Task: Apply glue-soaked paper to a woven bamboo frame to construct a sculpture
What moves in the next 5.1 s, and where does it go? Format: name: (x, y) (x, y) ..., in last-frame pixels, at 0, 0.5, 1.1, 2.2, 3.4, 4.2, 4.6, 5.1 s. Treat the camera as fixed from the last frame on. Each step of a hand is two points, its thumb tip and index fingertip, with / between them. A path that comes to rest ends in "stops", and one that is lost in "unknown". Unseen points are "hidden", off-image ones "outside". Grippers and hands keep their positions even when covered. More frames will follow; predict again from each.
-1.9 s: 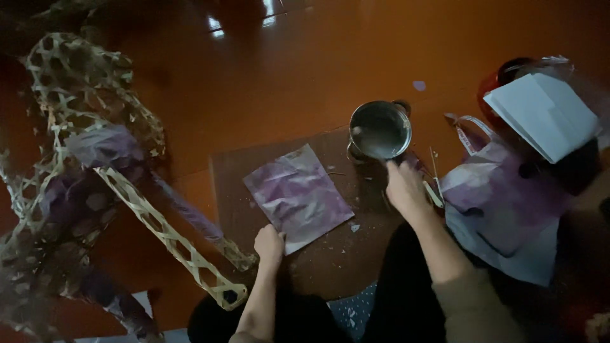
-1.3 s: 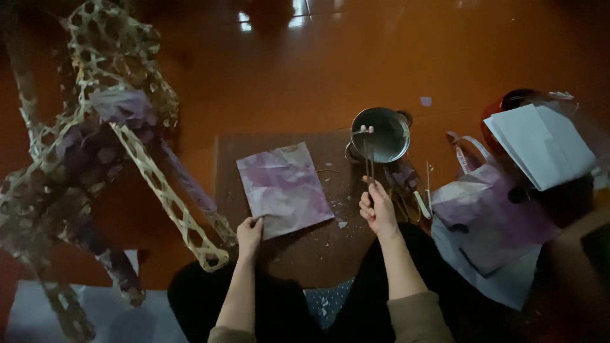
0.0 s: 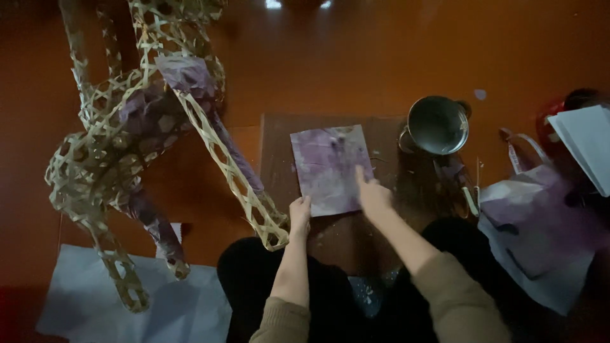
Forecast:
pair of glue chopsticks: (351, 164) (333, 227) (365, 192) (363, 179) (451, 153) stops
purple paper sheet: (332, 170) (335, 168) (334, 173) (330, 166) (325, 176) (380, 215) (410, 224) (343, 252)
woven bamboo horse frame with purple patches: (143, 116) (143, 116) (143, 116) (143, 116) (143, 116) (143, 116) (176, 129) (246, 140)
left hand: (310, 198)/(310, 199) (310, 197)/(311, 199) (315, 199)/(316, 201) (313, 197)/(311, 198) (310, 206)/(310, 205) (234, 196)/(243, 205) (265, 167)/(252, 158) (296, 163)/(303, 161)
right hand: (367, 193)/(359, 172) (356, 265)/(351, 240) (376, 226)/(375, 203) (378, 206)/(373, 190) (403, 187)/(387, 166) (428, 213)/(424, 204) (459, 232)/(446, 225) (346, 180)/(347, 177)

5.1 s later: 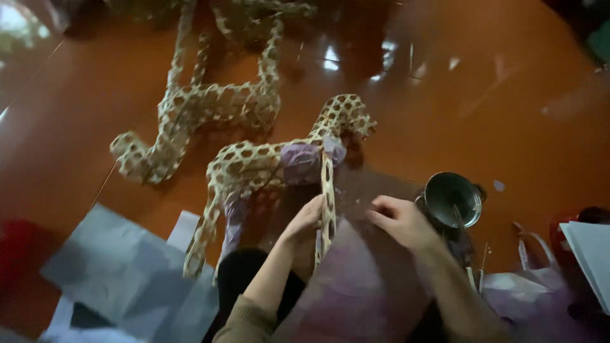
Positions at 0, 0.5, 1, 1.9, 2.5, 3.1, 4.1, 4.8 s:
purple paper sheet: (348, 281) (318, 203) (316, 199) (315, 196) (318, 197) (317, 202) (330, 198) (322, 181)
left hand: (323, 192)/(328, 194) (258, 168)/(287, 177) (284, 182)/(279, 175) (282, 186)/(276, 182) (287, 188)/(281, 184) (336, 170)/(328, 152) (334, 167)/(322, 148) (317, 222)/(330, 223)
right hand: (367, 216)/(369, 214) (338, 143)/(341, 152) (333, 141)/(338, 150) (313, 198)/(317, 185) (324, 169)/(343, 147) (317, 196)/(338, 174) (337, 184)/(322, 184) (294, 199)/(317, 184)

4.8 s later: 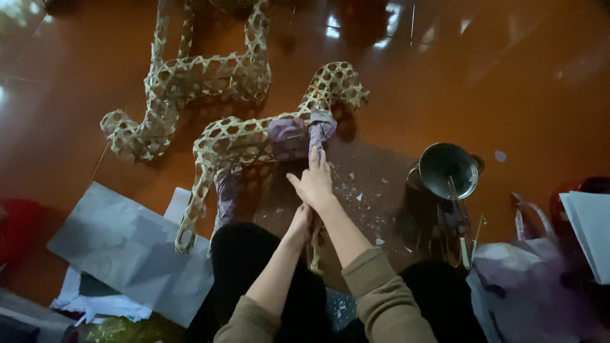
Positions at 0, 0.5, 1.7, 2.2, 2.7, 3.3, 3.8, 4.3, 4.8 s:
purple paper sheet: (316, 157) (318, 157) (310, 170) (315, 172) (314, 171) (386, 115) (397, 112) stops
woven bamboo horse frame with purple patches: (269, 138) (269, 139) (264, 137) (267, 141) (260, 139) (331, 100) (342, 96) stops
left hand: (310, 199)/(324, 199) (324, 162)/(310, 154) (319, 165)/(315, 164) (322, 169)/(321, 169) (210, 204)/(202, 196) (264, 172)/(266, 171) (196, 244)/(193, 238) (195, 300)/(193, 288) (190, 294)/(190, 292)
right hand: (287, 176)/(311, 161) (317, 193)/(309, 191) (327, 198)/(323, 168) (324, 202)/(319, 193) (311, 259)/(317, 241) (416, 188)/(401, 193) (365, 257)/(365, 254) (362, 260)/(360, 259) (345, 275)/(346, 269)

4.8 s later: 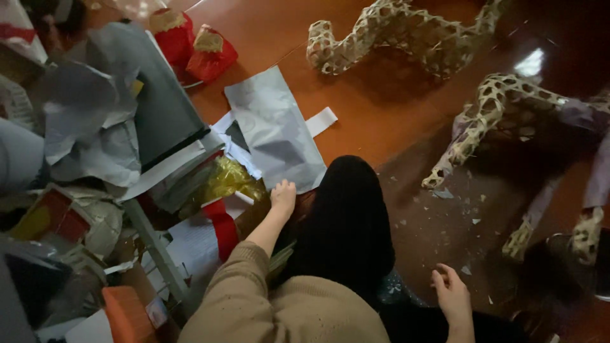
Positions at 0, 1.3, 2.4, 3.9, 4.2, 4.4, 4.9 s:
left hand: (289, 191)/(290, 189) (278, 182)/(277, 180) (284, 197)/(284, 196) (275, 194)/(278, 195) (281, 195)/(276, 194) (282, 191)/(278, 191) (280, 184)/(279, 173)
right hand: (435, 270)/(436, 267) (448, 287)/(451, 277) unknown

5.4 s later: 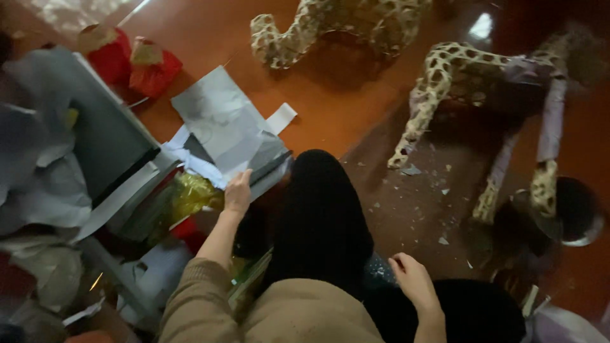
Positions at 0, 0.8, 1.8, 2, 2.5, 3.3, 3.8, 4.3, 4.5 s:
grey paper sheet: (227, 124) (230, 124) (232, 128) (234, 130) (228, 130) (227, 125) (216, 111) (202, 96) (182, 77)
left hand: (245, 182)/(251, 169) (257, 183)/(253, 187) (258, 195)/(260, 186) (262, 194)/(260, 187) (253, 181)/(253, 184) (248, 175)/(247, 180) (218, 149)/(218, 147) (173, 118)/(179, 122) (143, 94)/(146, 90)
right hand: (391, 261)/(390, 266) (387, 257)/(391, 250) (391, 259)/(393, 256) (392, 256)/(392, 251) (388, 255)/(389, 250) (388, 251)/(389, 246) (393, 255)/(393, 250) stops

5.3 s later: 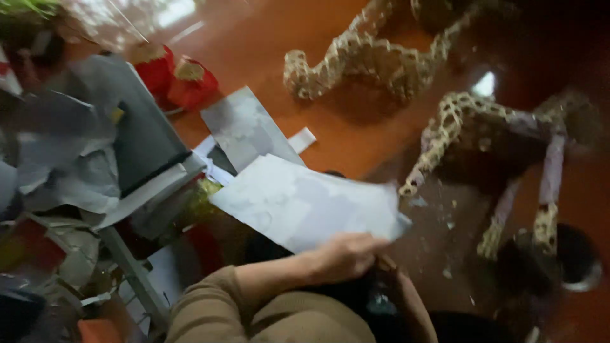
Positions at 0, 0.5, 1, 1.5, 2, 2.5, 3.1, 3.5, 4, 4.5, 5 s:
grey paper sheet: (310, 205) (327, 244) (333, 245) (336, 243) (329, 236) (331, 242) (332, 248) (326, 264) (345, 247) (330, 203) (373, 185)
grey paper half-sheet: hidden hidden hidden hidden hidden hidden hidden hidden (425, 285) (532, 266) (427, 268)
left hand: (371, 253)/(388, 246) (346, 215)/(348, 214) (314, 191)/(315, 191) (325, 198)/(324, 192) (354, 214)/(350, 210) (345, 227)/(349, 225) (362, 238)/(368, 236) (329, 234)/(326, 235) (320, 231)/(328, 221) (302, 208)/(297, 199) (352, 182)/(357, 182)
right hand: (395, 276)/(384, 265) (395, 265)/(398, 254) (389, 267)/(392, 254) (400, 264)/(409, 253) (409, 247)/(422, 232) (367, 232)/(370, 233) (385, 246)/(381, 247) (404, 277)/(415, 287) (454, 262)/(447, 264) (605, 300)/(603, 290) (468, 233)/(473, 230)

